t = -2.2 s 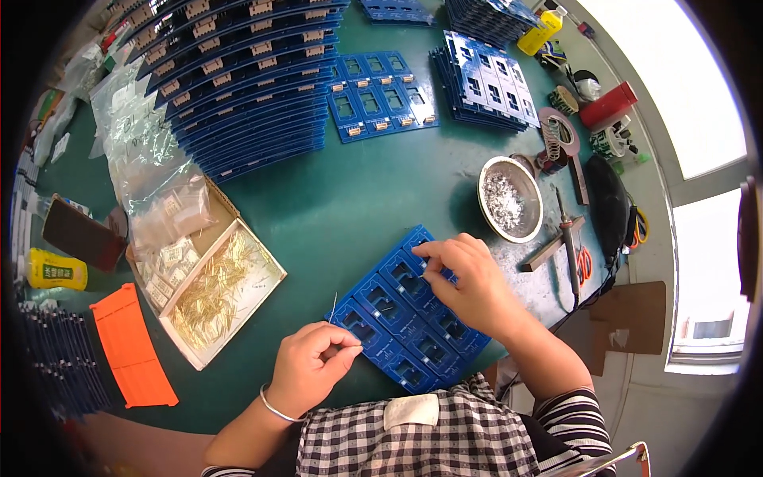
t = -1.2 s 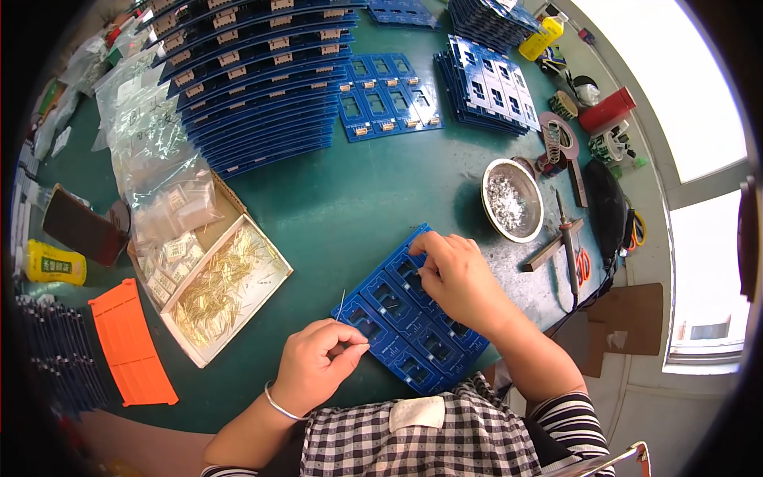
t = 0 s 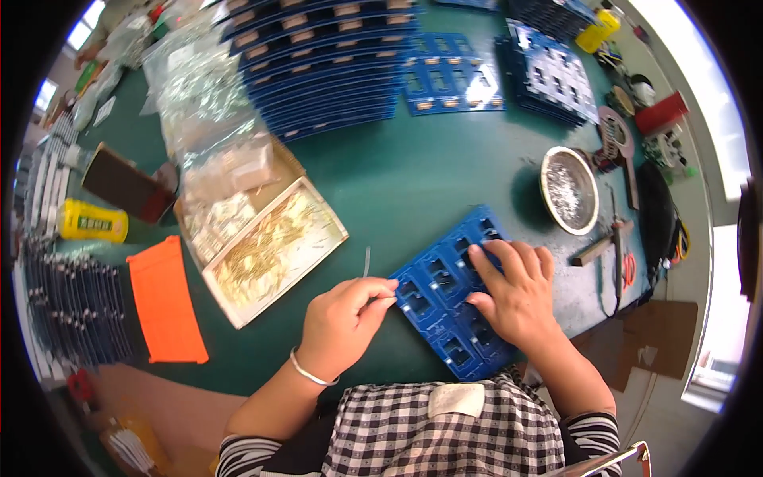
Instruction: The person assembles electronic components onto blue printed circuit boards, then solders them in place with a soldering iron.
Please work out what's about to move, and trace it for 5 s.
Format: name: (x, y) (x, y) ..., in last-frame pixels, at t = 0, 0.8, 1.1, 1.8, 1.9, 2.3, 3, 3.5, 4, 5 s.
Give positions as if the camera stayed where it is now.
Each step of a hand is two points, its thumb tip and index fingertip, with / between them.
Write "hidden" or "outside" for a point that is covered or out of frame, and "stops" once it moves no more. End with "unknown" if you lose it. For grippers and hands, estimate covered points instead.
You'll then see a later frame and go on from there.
thin solder wire: (366, 266) (397, 277) (410, 293) (389, 279) (382, 279) hidden hidden (378, 272) (384, 284) (235, 358)
left hand: (385, 298)/(385, 293) (415, 320)/(418, 303) (424, 336)/(421, 330) (406, 323)/(404, 316) (401, 319)/(398, 314) (422, 327)/(423, 320) (424, 325)/(425, 314) (400, 316)/(398, 311) (402, 320)/(401, 315) (230, 269)/(229, 255)
right hand: (464, 300)/(478, 253) (476, 304)/(486, 267) (445, 352)/(453, 326) (502, 258)/(508, 254) (502, 260)/(505, 256) (497, 274)/(497, 266) (462, 296)/(465, 291) (462, 294)/(463, 289) (459, 298)/(453, 289) (481, 290)/(482, 294)

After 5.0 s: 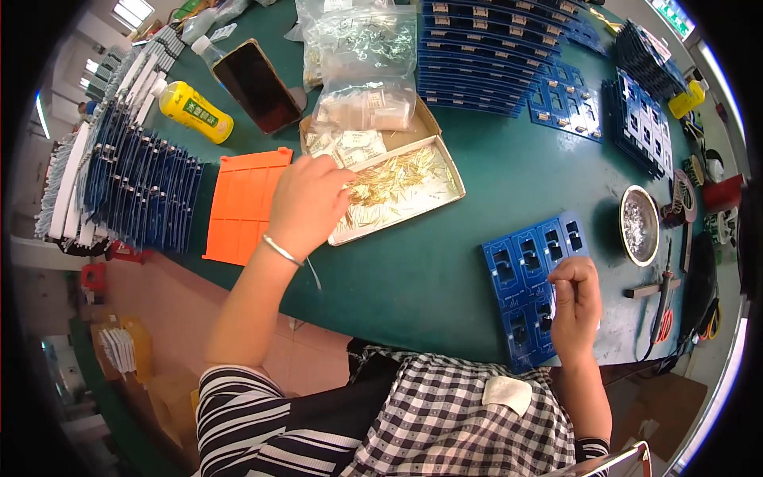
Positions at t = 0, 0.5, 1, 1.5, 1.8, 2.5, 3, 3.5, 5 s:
thin solder wire: (312, 272) (303, 270) (310, 274) (328, 265) (445, 240) (473, 251) (454, 242) (457, 243) (486, 252)
small gold-leaded component: hidden hidden hidden (384, 189) (467, 291) (480, 294) (512, 266) (509, 272) hidden
left hand: (346, 189)/(351, 176) (356, 187)/(356, 182) (354, 192)/(361, 181) (379, 201)/(384, 191) (455, 291)/(464, 272) (469, 296)/(481, 272) (460, 288)/(468, 273) (461, 288)/(467, 274) (473, 288)/(503, 276)
right hand: (558, 279)/(559, 281) (533, 288)/(525, 276) (509, 286)/(504, 267) (515, 304)/(512, 287) (498, 297)/(497, 283) (489, 296)/(492, 288) (517, 268)/(524, 267) (518, 273)/(525, 270) (548, 266)/(554, 262)

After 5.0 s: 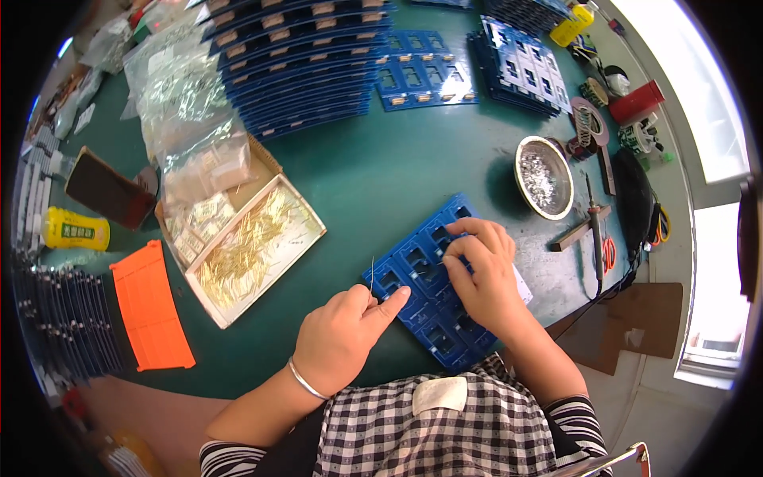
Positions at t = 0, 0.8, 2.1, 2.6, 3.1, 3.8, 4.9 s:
thin solder wire: (372, 275) (361, 265) (368, 275) (360, 269) (359, 270) (353, 266) (342, 254)
left hand: (374, 316)/(399, 294) (379, 306)/(382, 293) (385, 313)/(383, 305) (371, 304)/(369, 296) (374, 303)/(371, 294) (375, 305)/(365, 295) (368, 291)/(364, 283)
right hand: (447, 261)/(451, 256) (434, 269)/(433, 260) (441, 275)/(444, 271) (457, 252)/(460, 248) (451, 256)/(455, 250) unknown

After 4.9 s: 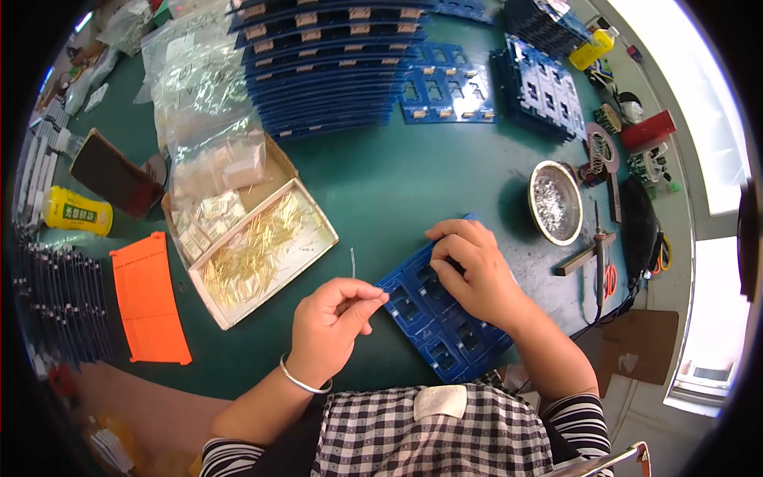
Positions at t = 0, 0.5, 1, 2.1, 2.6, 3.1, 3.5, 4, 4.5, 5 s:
thin solder wire: (353, 265) (350, 265) (363, 266) (250, 354) (264, 356) (368, 270) (367, 281) (243, 349) (227, 351) (268, 330)
small gold-leaded component: hidden hidden hidden hidden hidden (394, 312) (386, 316) (477, 282) hidden hidden
left hand: (377, 303)/(373, 295) (369, 298)/(368, 289) (374, 296)/(373, 292) (238, 274)/(237, 260) (250, 279)/(250, 279) (384, 313)/(385, 311) (382, 324)/(379, 317) (217, 250)/(216, 243) (203, 242)/(201, 236) (215, 258)/(215, 251)
right hand: (437, 270)/(440, 264) (432, 265)/(434, 261) (438, 278)/(434, 265) (453, 250)/(457, 246) (451, 260)/(450, 251) (427, 310)/(424, 294) (396, 321)/(397, 316) (494, 253)/(492, 251) (478, 229)/(471, 203) (470, 237)/(463, 221)

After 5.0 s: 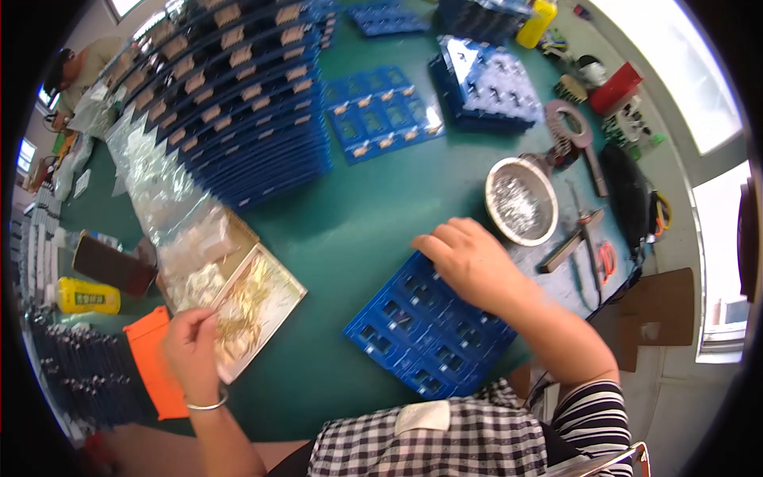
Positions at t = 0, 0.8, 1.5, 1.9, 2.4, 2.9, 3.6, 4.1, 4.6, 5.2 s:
grey and red soldering iron: (587, 238) (587, 238) (587, 238) (587, 238) (587, 238) (587, 238) (587, 238) (586, 230) (631, 239) (470, 349)
thin solder wire: (268, 376) (332, 324) (311, 346) (320, 344) (321, 346) (307, 347) (315, 349) (320, 350) (357, 345) (361, 329)
small gold-leaded component: (217, 312) (362, 357) (386, 319) hidden hidden hidden hidden hidden hidden hidden
left hand: (212, 320)/(211, 314) (353, 352)/(352, 343) (325, 363)/(313, 323) (336, 367)/(306, 316) (330, 364)/(313, 317) (311, 367)/(313, 357) (395, 378)/(393, 379) (311, 366)/(306, 362) (337, 356)/(337, 356) (343, 344)/(346, 339)
right hand: (439, 260)/(429, 246) (421, 341)/(410, 326) (396, 316)/(396, 311) (384, 315)/(384, 314) (383, 320)/(382, 316) (388, 335)/(373, 319) (490, 342)/(495, 331) (611, 274)/(593, 253) (651, 283)/(632, 291) (496, 369)/(510, 338)

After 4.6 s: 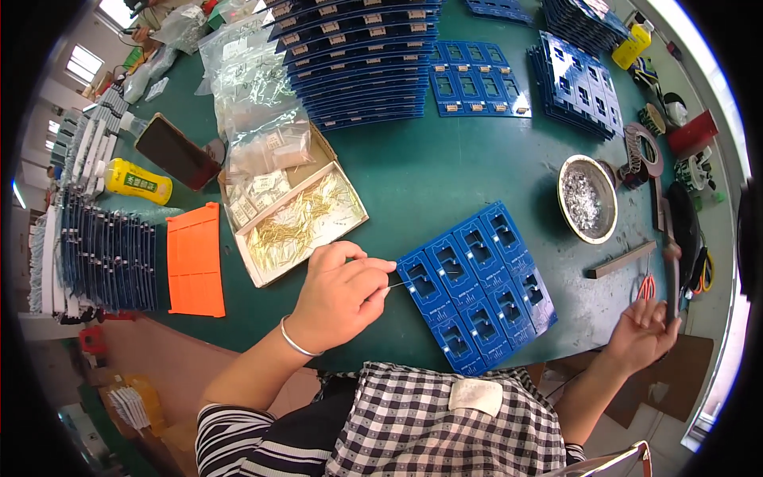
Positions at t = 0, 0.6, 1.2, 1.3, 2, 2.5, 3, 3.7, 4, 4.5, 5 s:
grey and red soldering iron: (672, 270) (506, 315) (493, 311) (492, 312) (553, 297) (528, 301) (517, 297) (542, 285) (541, 285) (572, 280) (567, 267)
thin solder wire: (399, 284) (408, 270) (409, 270) (409, 270) (408, 272) (434, 254) (438, 252) (462, 235) (467, 235) (473, 221) (487, 218)
left hand: (376, 290)/(377, 288) (385, 281)/(391, 275) (390, 286)/(396, 276) (390, 286)/(396, 276) (384, 281)/(391, 274) (412, 264)/(418, 259) (419, 268)/(423, 259) (443, 245)/(448, 240) (445, 248)/(451, 242) (457, 226)/(458, 220) (470, 225)/(477, 217)
right hand: (679, 320)/(661, 321) (526, 345)/(545, 319) (508, 339)/(526, 319) (508, 339)/(526, 320) (560, 315)/(566, 290) (513, 316)/(519, 294) (502, 315)/(509, 291) (525, 297)/(529, 275) (523, 296)/(528, 276) (555, 286)/(558, 268) (548, 272)/(551, 253)

